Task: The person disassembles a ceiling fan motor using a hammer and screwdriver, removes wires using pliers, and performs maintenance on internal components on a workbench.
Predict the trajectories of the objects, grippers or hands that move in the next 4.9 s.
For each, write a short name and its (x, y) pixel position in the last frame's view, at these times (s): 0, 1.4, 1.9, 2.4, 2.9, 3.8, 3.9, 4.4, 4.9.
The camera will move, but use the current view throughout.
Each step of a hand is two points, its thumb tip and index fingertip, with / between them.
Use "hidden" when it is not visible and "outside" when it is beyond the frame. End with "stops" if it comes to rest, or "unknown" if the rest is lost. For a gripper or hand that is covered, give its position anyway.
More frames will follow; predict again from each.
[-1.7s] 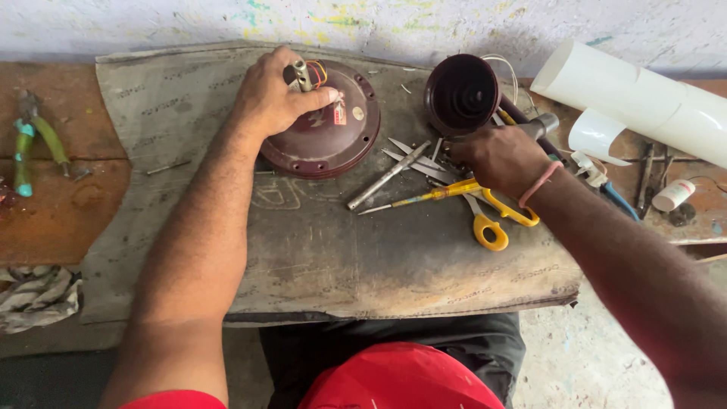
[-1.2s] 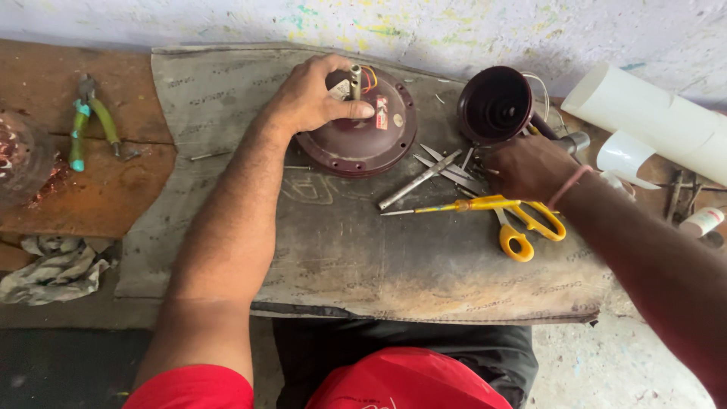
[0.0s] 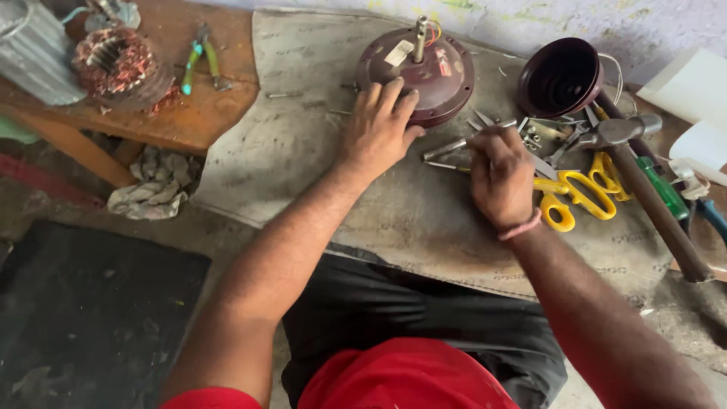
short metal screw: (473, 145) (408, 102) (414, 105) (413, 103) (417, 104) (411, 103) (410, 103) hidden hidden
left hand: (422, 132)/(417, 95) (408, 104)/(414, 97) (416, 104)/(414, 96) (416, 104)/(414, 97) (419, 104)/(418, 93) (427, 105)/(415, 94) (421, 112)/(413, 103) (537, 127)/(528, 119) (522, 100)/(525, 88)
right hand: (481, 149)/(472, 140) (450, 139)/(451, 117) (449, 139)/(451, 120) (447, 139)/(450, 122) (447, 138)/(451, 123) (445, 139)/(450, 122) (445, 139)/(450, 122) (435, 156)/(439, 124) (434, 159)/(435, 127)

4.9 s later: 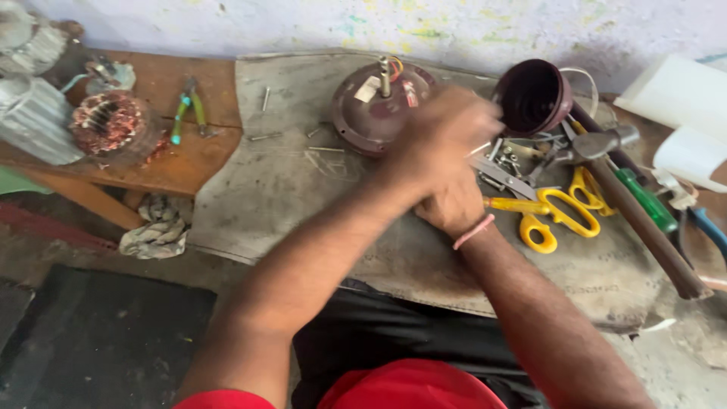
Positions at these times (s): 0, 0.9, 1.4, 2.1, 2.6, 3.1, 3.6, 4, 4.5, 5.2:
long silver bolt: (266, 99) (300, 114) (417, 148) (381, 133) (381, 135) (381, 137) (383, 138) hidden hidden (387, 129)
left hand: (486, 131)/(486, 119) (300, 102)/(298, 79) (415, 146)/(414, 124) (385, 129)/(381, 110) (391, 142)/(385, 121) (392, 146)/(385, 128) (393, 146)/(375, 128) (387, 144)/(382, 135) (383, 141)/(381, 137) (393, 146)/(384, 138)
right hand: (410, 193)/(408, 162) (408, 179)/(410, 172) (417, 168)/(429, 166) (427, 159)/(433, 158) (426, 161)/(432, 159) (425, 161)/(429, 161) (404, 159)/(412, 136) (373, 157)/(380, 120) (364, 163)/(354, 122) (382, 143)/(394, 116)

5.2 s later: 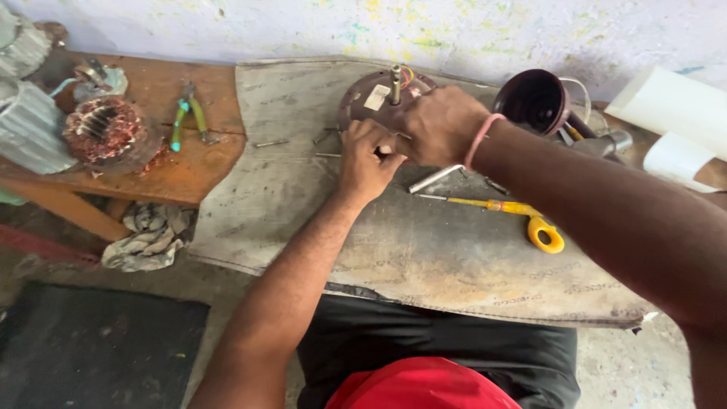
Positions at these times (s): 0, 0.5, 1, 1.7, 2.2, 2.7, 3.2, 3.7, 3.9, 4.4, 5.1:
left hand: (406, 152)/(397, 144) (399, 152)/(397, 148) (401, 151)/(398, 146) (402, 154)/(390, 141) (401, 155)/(392, 143) (397, 156)/(394, 144) (397, 156)/(393, 145) (395, 156)/(397, 145) (397, 153)/(391, 142) (363, 138)/(359, 109) (352, 131)/(343, 118)
right hand: (397, 149)/(407, 123) (391, 151)/(379, 112) (401, 155)/(383, 116) (393, 147)/(395, 119) (394, 150)/(409, 128) (394, 154)/(393, 119) (391, 153)/(382, 115) (396, 144)/(389, 123) (392, 152)/(405, 146) (392, 159)/(417, 143) (385, 153)/(412, 139)

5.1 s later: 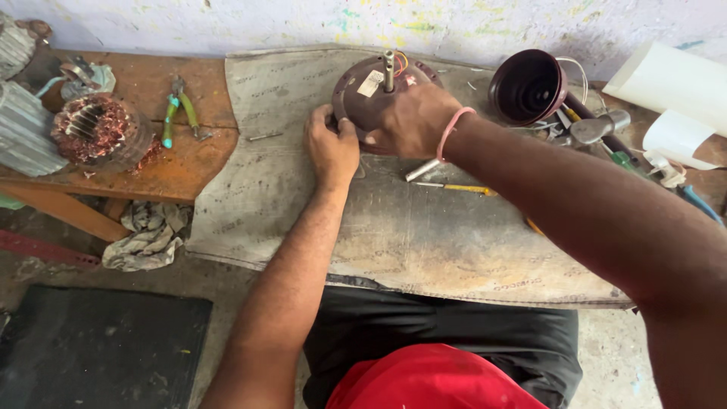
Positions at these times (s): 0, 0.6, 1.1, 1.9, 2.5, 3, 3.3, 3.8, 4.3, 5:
maroon ceiling fan motor: (389, 103) (389, 102) (389, 101) (388, 100) (390, 101) (388, 102) (388, 100) (390, 101) (392, 104) (405, 81)
left hand: (342, 119)/(332, 106) (342, 119)/(331, 106) (343, 119)/(331, 105) (342, 117)/(331, 105) (346, 116)/(334, 105) (346, 116)/(333, 104) (345, 115)/(333, 104) (344, 117)/(333, 101) (341, 120)/(333, 102) (393, 77)/(384, 31)
right hand: (376, 141)/(404, 126) (383, 141)/(386, 122) (366, 139)/(405, 132) (383, 137)/(406, 133) (377, 135)/(404, 135) (378, 136)/(401, 135) (390, 136)/(383, 123) (367, 139)/(390, 118) (366, 131)/(388, 126) (427, 51)/(419, 74)

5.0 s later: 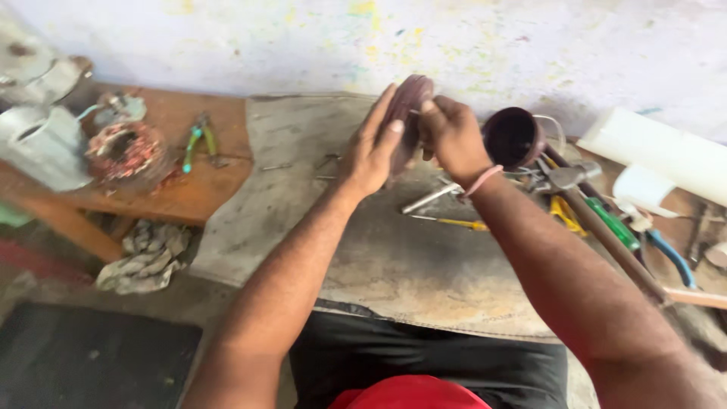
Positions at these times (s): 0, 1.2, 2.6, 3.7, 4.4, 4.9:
maroon ceiling fan motor: (407, 127) (428, 126) (422, 139) (400, 139) stops
blue-handled long-nose pliers: (651, 241) (651, 241) (684, 241) (478, 142) (476, 93) (447, 103)
long silver bolt: (415, 112) (439, 117) (445, 112) hidden (423, 104) (424, 99)
left hand: (397, 123)/(392, 88) (424, 125)/(417, 85) (427, 109)/(431, 82) (437, 138)/(441, 108) (432, 128)/(432, 74) (417, 115)/(417, 90)
right hand: (425, 106)/(419, 123) (454, 109)/(440, 130) (679, 263)/(698, 262) (523, 119)/(483, 138) (524, 56)/(495, 55) (451, 120)/(457, 59)

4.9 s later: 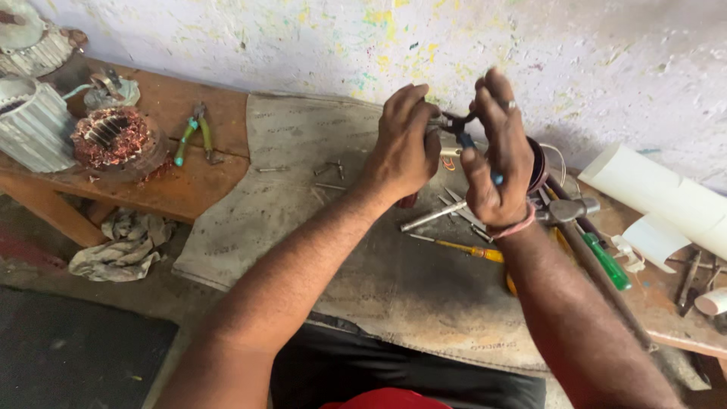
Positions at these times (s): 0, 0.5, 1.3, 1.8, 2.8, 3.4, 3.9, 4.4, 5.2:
maroon ceiling fan motor: (413, 155) (419, 156) (426, 153) (421, 155) (422, 155) (433, 151) (420, 152) stops
blue-handled long-nose pliers: (468, 132) (447, 131) (467, 122) (463, 131) (450, 137) (464, 141) (456, 132) (471, 94) (470, 99)
long silver bolt: (438, 120) (443, 126) (449, 136) (449, 129) (443, 131) (456, 143) (445, 135) stops
left hand: (428, 135)/(432, 110) (436, 137)/(438, 118) (441, 147)/(447, 116) (435, 143)/(449, 112) (436, 144)/(445, 113) (449, 159)/(421, 99) (435, 149)/(419, 96) (436, 147)/(418, 94) (437, 154)/(420, 90)
right hand: (472, 151)/(485, 90) (451, 160)/(466, 109) (507, 104)/(509, 100) (494, 147)/(502, 91) (479, 167)/(491, 119) (470, 120)/(497, 85) (466, 129)/(505, 77) (502, 29)/(500, 14) (492, 38)/(500, 4)

